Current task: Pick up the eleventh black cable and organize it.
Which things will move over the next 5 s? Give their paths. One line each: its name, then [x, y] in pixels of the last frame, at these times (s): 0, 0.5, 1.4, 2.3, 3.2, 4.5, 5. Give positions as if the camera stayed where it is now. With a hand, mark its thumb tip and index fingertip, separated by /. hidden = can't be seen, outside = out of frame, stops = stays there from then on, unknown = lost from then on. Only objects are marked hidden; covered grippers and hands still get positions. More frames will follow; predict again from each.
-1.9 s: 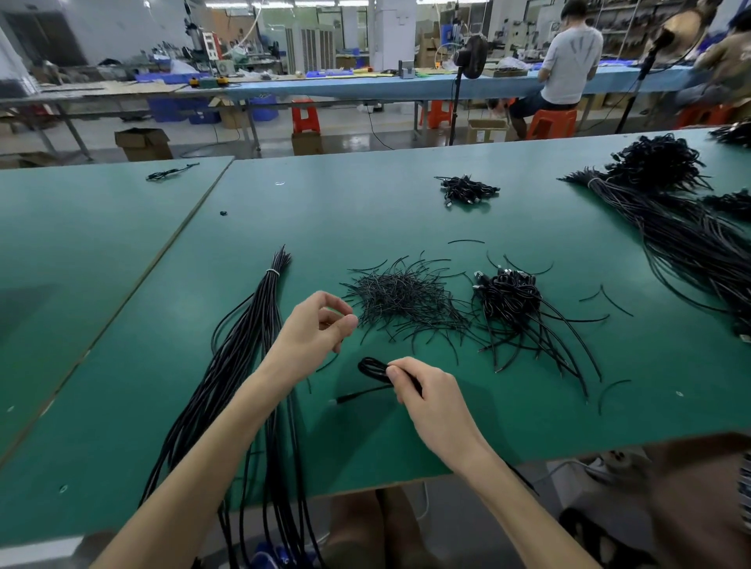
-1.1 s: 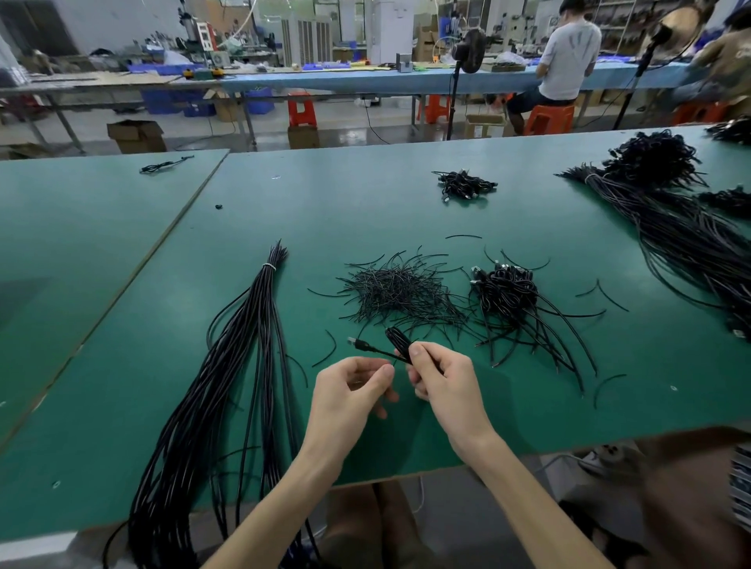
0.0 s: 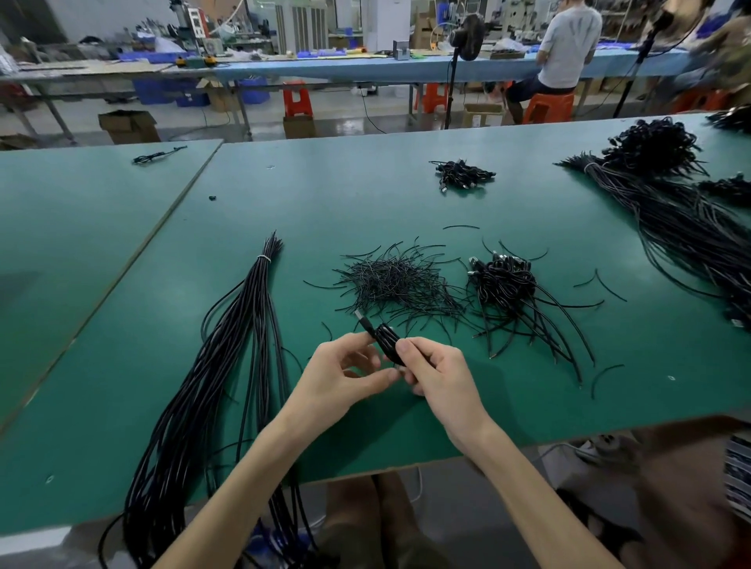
black USB cable: [388, 343] [385, 350] [374, 354] [372, 354] [369, 354] [363, 357] [373, 359]
left hand: [396, 372]/[398, 339] [390, 374]/[407, 329] [386, 372]/[388, 355] [376, 366]/[374, 368] [373, 366]/[372, 371] [376, 368]/[376, 357] [376, 367]/[380, 354]
right hand: [400, 340]/[382, 351] [394, 345]/[380, 369] [388, 348]/[384, 377] [386, 348]/[384, 373] [386, 362]/[381, 372] [376, 355]/[385, 376] [383, 352]/[389, 374]

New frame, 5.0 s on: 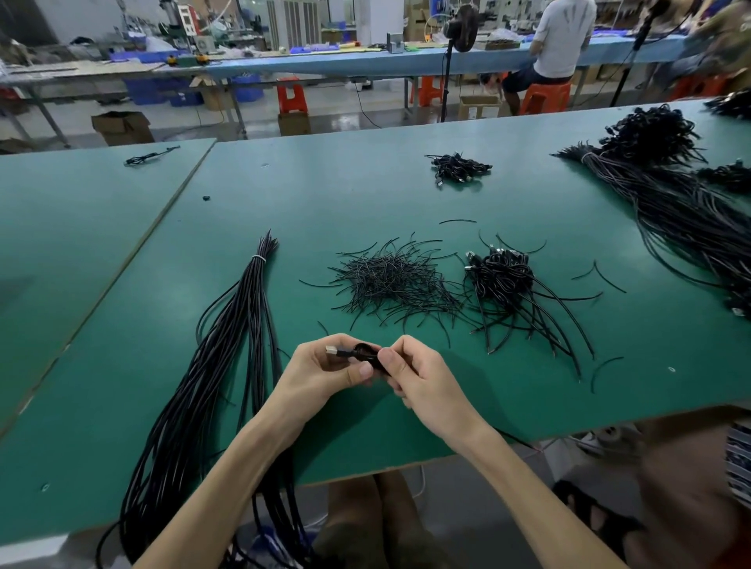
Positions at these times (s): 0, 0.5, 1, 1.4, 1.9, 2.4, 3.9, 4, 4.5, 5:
black USB cable: [370, 357] [371, 356] [371, 355] [365, 358] [366, 353] [372, 356] [381, 347] [380, 348] [374, 353] [385, 355]
left hand: [373, 365]/[377, 352] [371, 367]/[378, 356] [371, 371]/[380, 355] [371, 370]/[376, 358] [373, 363]/[379, 355] [382, 367]/[385, 355] [389, 377]/[394, 354] [390, 375]/[389, 358] [375, 364]/[363, 365] [373, 358]/[367, 369]
right hand: [380, 350]/[387, 372] [382, 348]/[389, 373] [381, 345]/[388, 370] [376, 349]/[386, 377] [375, 353]/[376, 351] [380, 354]/[380, 359] [394, 340]/[397, 364] [391, 341]/[394, 366] [381, 347]/[387, 365] [383, 364]/[390, 362]

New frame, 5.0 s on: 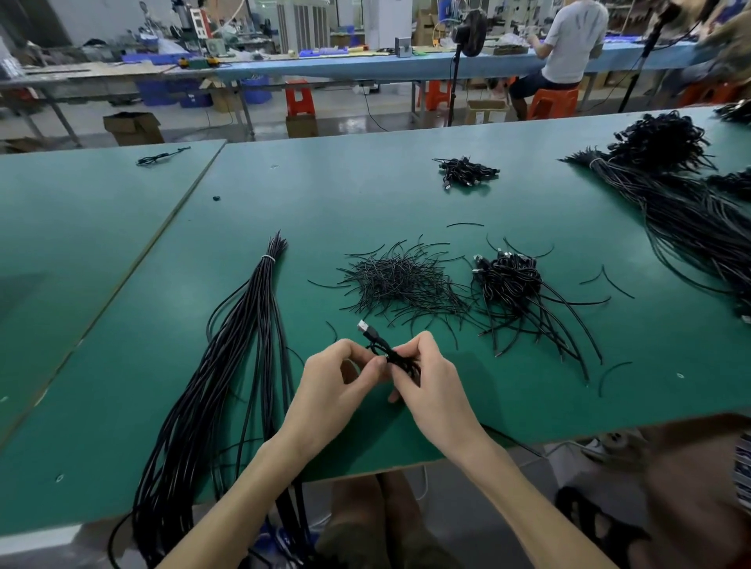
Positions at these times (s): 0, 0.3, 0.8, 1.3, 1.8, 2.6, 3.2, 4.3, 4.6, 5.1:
black USB cable: [393, 355] [396, 347] [388, 329] [389, 345] [396, 356] [395, 343] [391, 348] [397, 365] [398, 361] [398, 344]
black twist tie: [387, 358] [390, 349] [387, 333] [384, 339] [392, 346] [389, 344] [386, 343] hidden hidden hidden
left hand: [381, 359]/[374, 370] [384, 349]/[390, 377] [382, 333]/[386, 354] [379, 335]/[387, 355] [387, 339]/[388, 366] [389, 344]/[384, 369] [378, 337]/[385, 352] [384, 339]/[386, 356] [385, 339]/[384, 353] [385, 341]/[386, 360]
right hand: [391, 365]/[397, 363] [396, 357]/[406, 357] [393, 341]/[398, 343] [409, 341]/[385, 326] [409, 339]/[394, 331] [401, 349]/[383, 354] [425, 352]/[407, 361] [405, 353]/[394, 346] [402, 331]/[388, 343] [380, 363]/[398, 357]

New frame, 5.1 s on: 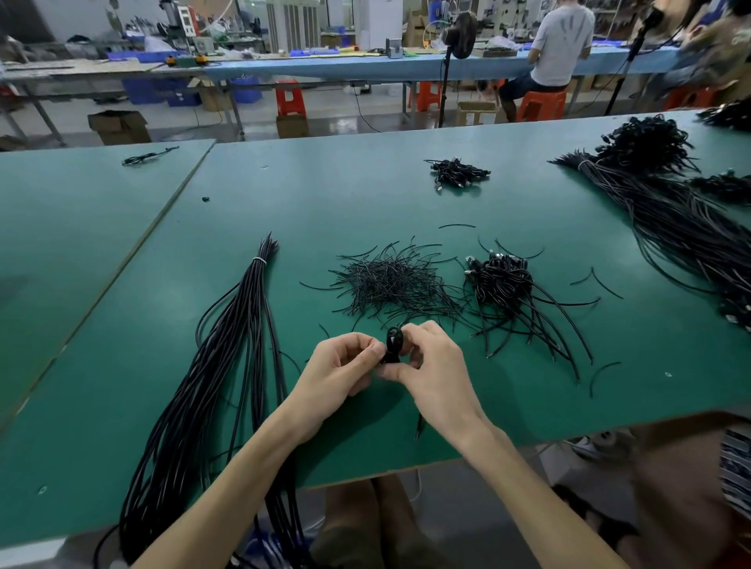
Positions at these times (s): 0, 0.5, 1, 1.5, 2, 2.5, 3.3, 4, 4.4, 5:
black USB cable: [393, 346] [391, 343] [392, 347] [400, 359] [393, 366] [385, 353] [397, 359] [395, 352] [385, 359] [375, 358]
right hand: [375, 366]/[393, 359] [381, 360]/[392, 340] [412, 323]/[381, 388] [386, 355]/[388, 355] [399, 343]/[392, 356] [373, 360]/[389, 350] [408, 340]/[408, 353] [397, 349]/[405, 322] [390, 357]/[389, 329] [381, 380]/[371, 337]

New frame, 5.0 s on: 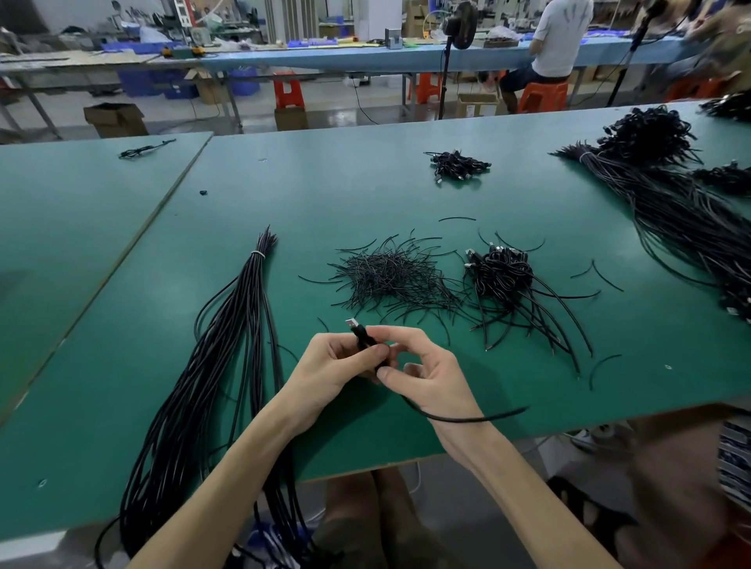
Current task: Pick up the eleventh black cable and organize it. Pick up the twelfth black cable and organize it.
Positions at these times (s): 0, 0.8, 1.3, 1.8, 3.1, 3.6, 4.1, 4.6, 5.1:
black USB cable: [373, 351] [370, 344] [435, 270] [481, 271] [472, 276] stops
clump of black twist ties: [380, 267] [380, 267] [380, 267] [380, 267] [402, 267] [349, 276] stops
left hand: [386, 346]/[393, 354] [367, 321]/[382, 327] [444, 243]/[445, 270] [456, 275]/[462, 273] [387, 282]/[401, 265] [316, 282]/[322, 277] [252, 305]/[255, 314] [287, 312]/[263, 327] [349, 320]/[347, 327]
right hand: [380, 373]/[369, 331] [390, 346]/[378, 334] [388, 362]/[372, 353] [392, 363]/[376, 357] [390, 361]/[375, 354] [389, 365]/[374, 357] [390, 366]/[375, 357] [390, 365]/[375, 356] [378, 360]/[364, 361]

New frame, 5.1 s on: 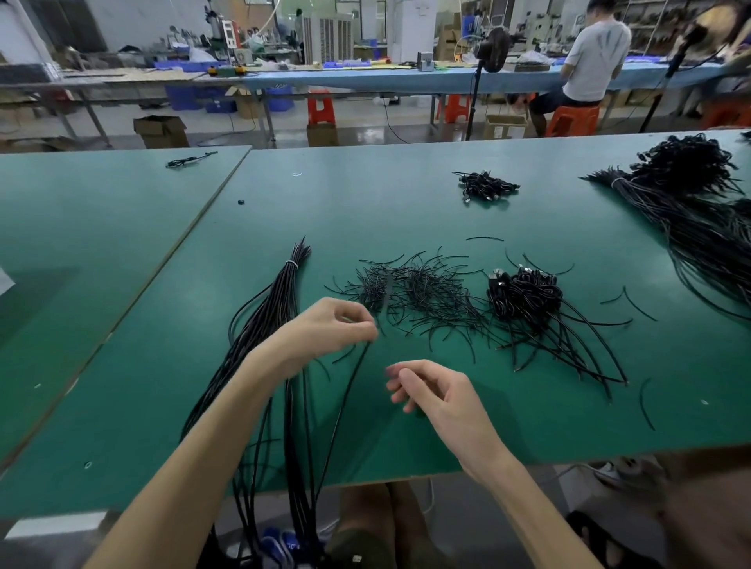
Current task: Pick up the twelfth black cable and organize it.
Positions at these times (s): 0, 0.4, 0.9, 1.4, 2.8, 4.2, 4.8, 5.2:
black USB cable: [350, 385] [397, 388] [388, 346] [366, 312] [396, 380] [375, 388] [408, 382] [403, 370]
left hand: [377, 333]/[375, 339] [427, 347]/[420, 356] [369, 341]/[391, 362] [281, 282]/[323, 283] [382, 370]/[389, 377] [318, 299]/[314, 311] [390, 394]/[394, 408] [391, 353]/[402, 350]
right hand: [403, 374]/[389, 374] [399, 378]/[397, 393] [456, 350]/[446, 362] [475, 352]/[469, 362] [404, 366]/[399, 370] [386, 385]/[386, 408] [431, 352]/[417, 378] [414, 367]/[401, 345]

